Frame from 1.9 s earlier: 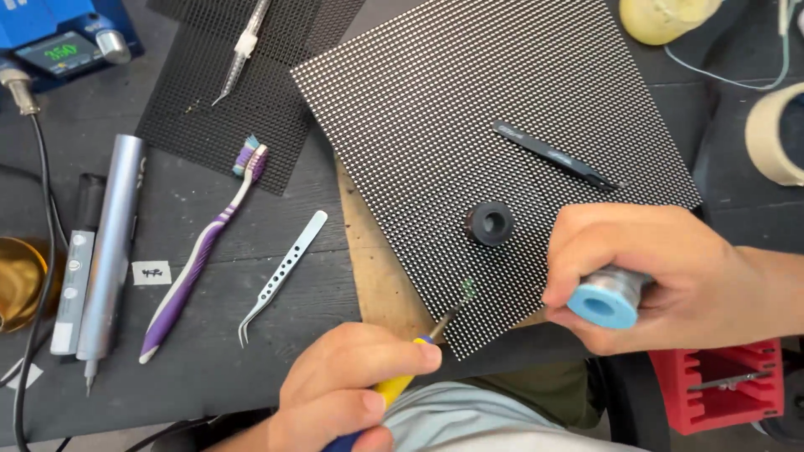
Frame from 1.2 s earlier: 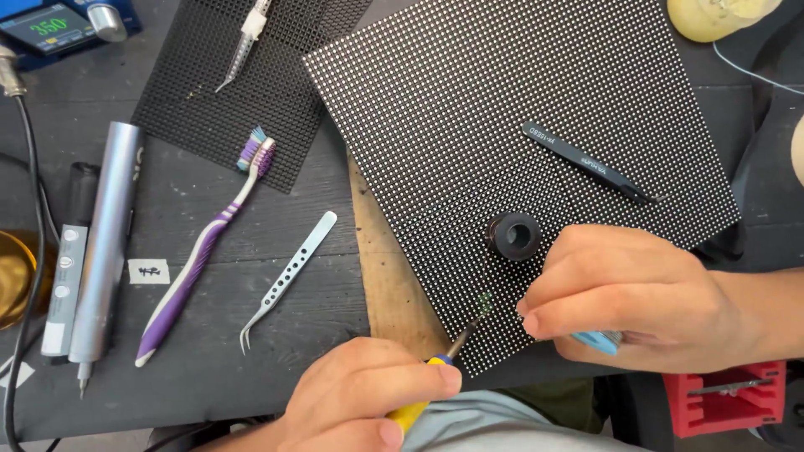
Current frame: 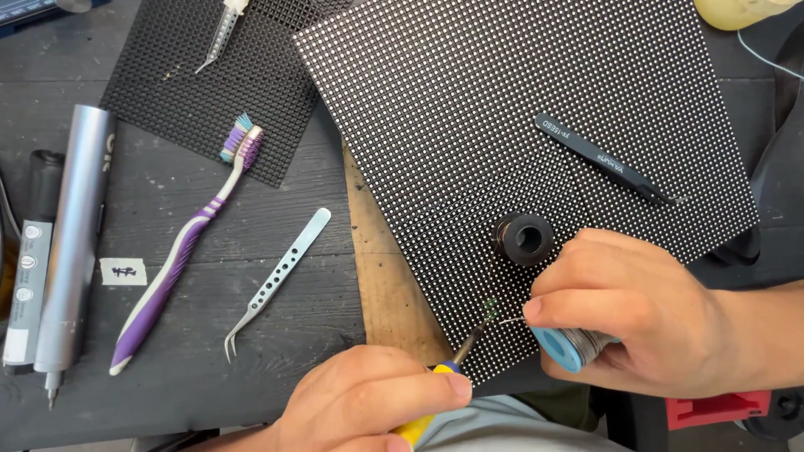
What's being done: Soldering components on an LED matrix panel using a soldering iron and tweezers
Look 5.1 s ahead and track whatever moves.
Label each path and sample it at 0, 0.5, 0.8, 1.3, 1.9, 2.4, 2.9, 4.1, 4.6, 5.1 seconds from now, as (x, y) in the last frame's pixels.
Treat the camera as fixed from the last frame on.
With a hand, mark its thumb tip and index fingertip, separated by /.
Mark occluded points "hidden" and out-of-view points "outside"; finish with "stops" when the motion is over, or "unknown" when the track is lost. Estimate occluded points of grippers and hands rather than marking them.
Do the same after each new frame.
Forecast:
yellow and blue soldering iron: (415, 424) (419, 422) (417, 423) (418, 424) (420, 423) (421, 422) (422, 422) (429, 422) stops
left hand: outside/(403, 443) outside/(407, 439) outside/(403, 438) outside/(409, 438) outside/(409, 437) outside/(419, 423) (396, 442)/(450, 381) (403, 443)/(461, 385) stops
right hand: (534, 354)/(530, 318) (532, 353)/(528, 317) (533, 354)/(528, 319) (530, 351)/(528, 317) (529, 350)/(526, 317) (530, 347)/(530, 317) (542, 343)/(531, 308) (544, 345)/(539, 318) (546, 341)/(544, 315) (553, 352)/(528, 315)

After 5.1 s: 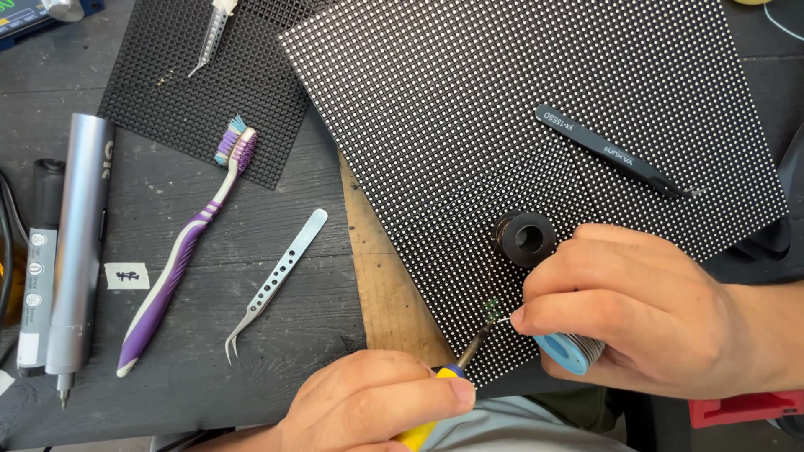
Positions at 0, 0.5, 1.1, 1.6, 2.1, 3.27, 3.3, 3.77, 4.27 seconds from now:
yellow and blue soldering iron: (418, 432) (419, 433) (419, 433) (419, 434) (420, 434) (419, 435) (419, 435) (414, 438) outside
left hand: outside/(449, 389) outside/(442, 388) outside/(420, 436) outside/(421, 437) outside/(421, 435) outside/(416, 443) outside/(415, 446) outside/(434, 408) outside
right hand: (548, 360)/(522, 320) (542, 357)/(518, 321) (538, 354)/(512, 323) (539, 353)/(511, 321) (544, 347)/(535, 323) (547, 349)/(537, 328) (547, 349)/(537, 328) (549, 348)/(540, 327) (544, 349)/(543, 326)

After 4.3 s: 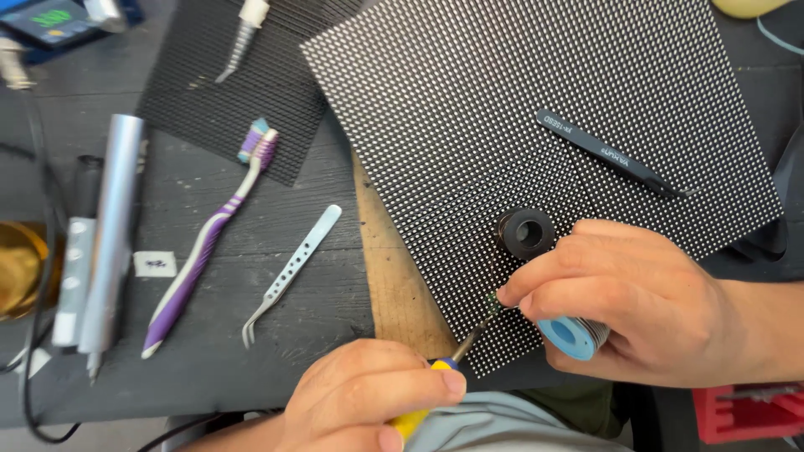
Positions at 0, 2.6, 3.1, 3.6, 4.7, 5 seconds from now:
yellow and blue soldering iron: (410, 421) hidden outside hidden outside outside
light blue spool of solder wire: (574, 334) hidden hidden (622, 167) (766, 65) (735, 78)

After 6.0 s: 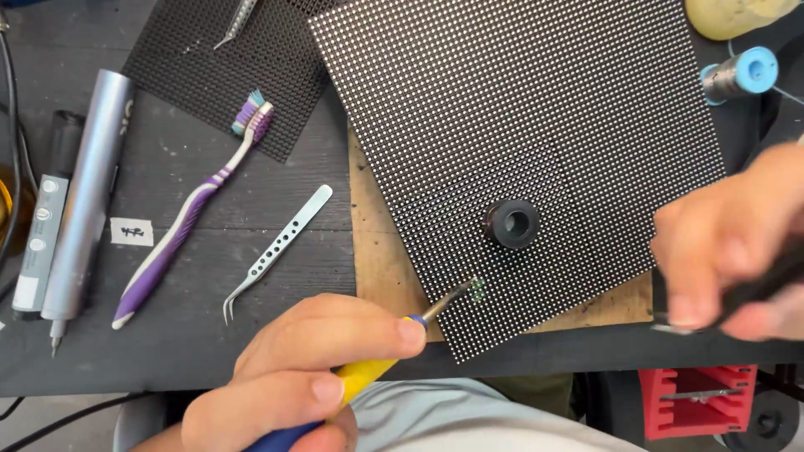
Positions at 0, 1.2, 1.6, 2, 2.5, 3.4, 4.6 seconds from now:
yellow and blue soldering iron: (354, 379) (384, 383) (419, 401) (425, 395) (447, 391) (451, 386) (458, 375)
black tweezers: (747, 294) (608, 259) (586, 276) (578, 280) (581, 281) (580, 278) (585, 284)
left hand: (311, 438)/(324, 399) (390, 411)/(407, 390) (429, 392)/(416, 394) (422, 385)/(423, 399) (432, 374)/(462, 385) (451, 376)/(469, 378) (457, 373)/(478, 375)
right hand: (736, 327)/(738, 255) (542, 293)/(517, 270) (526, 297)/(529, 268) (517, 295)/(522, 272) (518, 294)/(509, 280) (519, 293)/(518, 276) (524, 298)/(527, 280)

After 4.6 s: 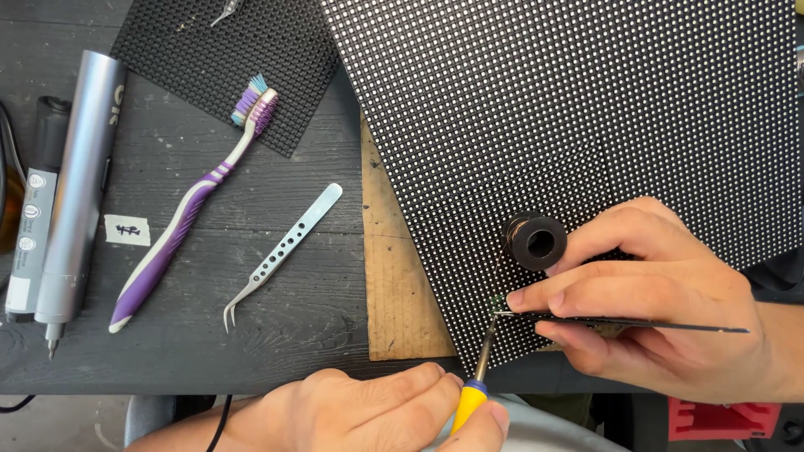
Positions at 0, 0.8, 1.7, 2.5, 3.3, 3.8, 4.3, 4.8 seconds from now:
black tweezers: (624, 323) (625, 325) (624, 324) (621, 320) (618, 323) (618, 324) (620, 314) (618, 303)
right hand: (549, 328)/(553, 310) (551, 329)/(553, 310) (550, 329)/(556, 310) (547, 334)/(550, 310) (548, 331)/(548, 311) (548, 330)/(549, 311) (547, 329)/(555, 302) (544, 321)/(550, 289)

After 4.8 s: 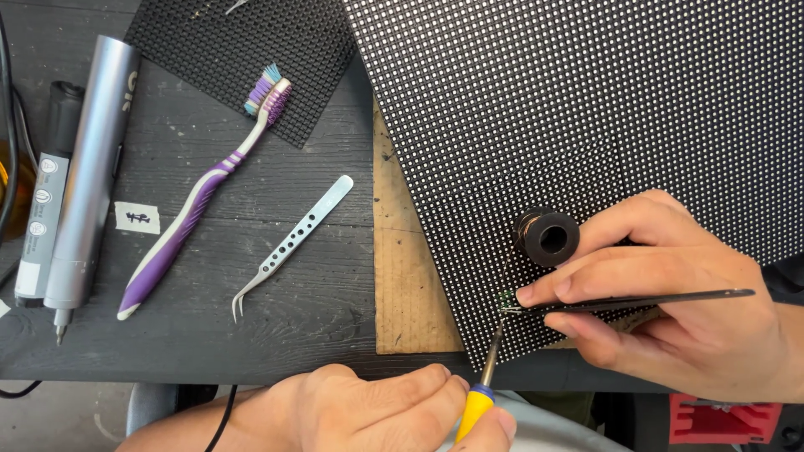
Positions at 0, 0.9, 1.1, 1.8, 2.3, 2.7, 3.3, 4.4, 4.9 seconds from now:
yellow and blue soldering iron: (474, 416) (477, 414) (479, 413) (482, 408) (483, 405) (483, 404) (484, 403) (481, 411) (477, 422)

